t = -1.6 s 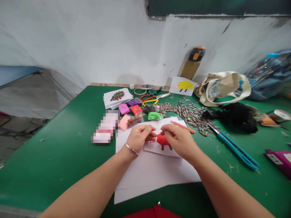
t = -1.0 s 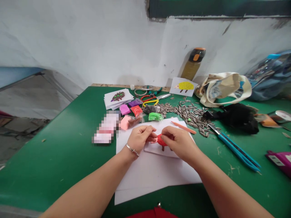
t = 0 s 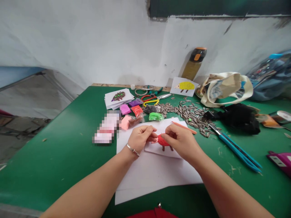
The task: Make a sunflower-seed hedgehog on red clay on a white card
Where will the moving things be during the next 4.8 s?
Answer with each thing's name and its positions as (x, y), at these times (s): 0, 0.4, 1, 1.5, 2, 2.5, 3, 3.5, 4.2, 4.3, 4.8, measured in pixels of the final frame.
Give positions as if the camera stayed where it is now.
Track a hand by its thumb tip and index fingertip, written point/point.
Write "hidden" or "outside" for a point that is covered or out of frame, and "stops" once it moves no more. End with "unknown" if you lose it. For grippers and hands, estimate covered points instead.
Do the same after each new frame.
left hand: (156, 126)/(157, 131) (157, 126)/(157, 131) (162, 130)/(165, 139) (158, 126)/(165, 132) (155, 125)/(163, 132) (153, 124)/(159, 131) (153, 125)/(156, 131) stops
right hand: (165, 135)/(168, 140) (164, 135)/(162, 139) (162, 134)/(155, 132) (159, 137)/(155, 125) (162, 135)/(156, 128) (165, 131)/(166, 137) (168, 132)/(162, 129) (165, 133)/(163, 137) (164, 135)/(161, 138) (165, 134)/(160, 133) (163, 133)/(160, 135)

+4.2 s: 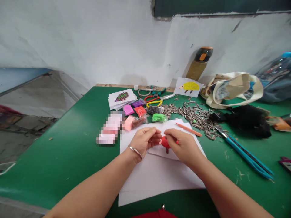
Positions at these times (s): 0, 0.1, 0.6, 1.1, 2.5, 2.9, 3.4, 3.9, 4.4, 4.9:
left hand: (158, 126)/(160, 133) (158, 126)/(160, 133) (156, 126)/(159, 133) (155, 125)/(158, 132) (156, 127)/(159, 133) (155, 127)/(159, 133) (156, 126)/(159, 133) (157, 126)/(159, 132) (160, 128)/(161, 133) (166, 135)/(165, 137)
right hand: (168, 137)/(165, 140) (169, 136)/(164, 135) (167, 135)/(164, 137) (166, 136)/(166, 141) (167, 136)/(164, 139) (165, 137)/(167, 143) (168, 134)/(167, 138) (170, 132)/(165, 134) (163, 136)/(162, 139) (164, 137)/(157, 131)

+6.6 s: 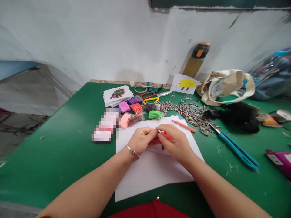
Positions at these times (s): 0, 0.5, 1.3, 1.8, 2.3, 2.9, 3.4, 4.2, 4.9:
tiny black clay ball: (159, 131) hidden hidden hidden hidden hidden hidden hidden (154, 140)
left hand: (161, 130)/(160, 138) (161, 130)/(164, 138) (160, 127)/(165, 134) (160, 129)/(165, 134) (160, 129)/(164, 135) (152, 121)/(153, 125) (154, 124)/(155, 127) (153, 126)/(155, 130) (153, 126)/(155, 131)
right hand: (161, 134)/(156, 131) (158, 135)/(154, 132) (159, 135)/(155, 131) (159, 135)/(154, 131) (162, 133)/(157, 131) (161, 132)/(158, 134) (158, 138)/(154, 139) (156, 139)/(153, 141) (163, 140)/(153, 143)

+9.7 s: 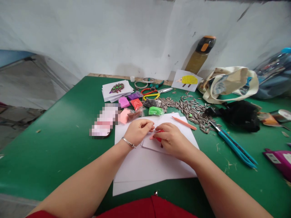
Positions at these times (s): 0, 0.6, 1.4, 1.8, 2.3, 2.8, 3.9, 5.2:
left hand: (154, 123)/(155, 127) (154, 123)/(155, 126) (153, 124)/(155, 126) (153, 124)/(155, 126) (153, 124)/(155, 126) (153, 124)/(155, 126) (154, 125)/(156, 127) (162, 146)/(161, 128)
right hand: (163, 137)/(153, 139) (171, 134)/(158, 137) (181, 131)/(169, 135) (179, 128)/(178, 136) (180, 129)/(178, 135) (181, 129)/(179, 133) (183, 120)/(177, 119) (176, 122)/(171, 120)

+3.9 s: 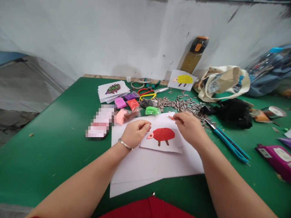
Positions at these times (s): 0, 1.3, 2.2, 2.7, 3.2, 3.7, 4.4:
sunflower seed: hidden (168, 120) (168, 120) (159, 126) (162, 124) (157, 132) (156, 131)
left hand: (150, 125)/(152, 126) (159, 146)/(158, 127) (160, 142)/(158, 127) (152, 133)/(155, 130) (155, 135)/(157, 135) stops
right hand: (179, 119)/(173, 118) (173, 121)/(168, 120) (172, 121)/(167, 120) (165, 127)/(159, 126) (166, 125)/(162, 124) (160, 132)/(155, 134) (160, 130)/(157, 133)

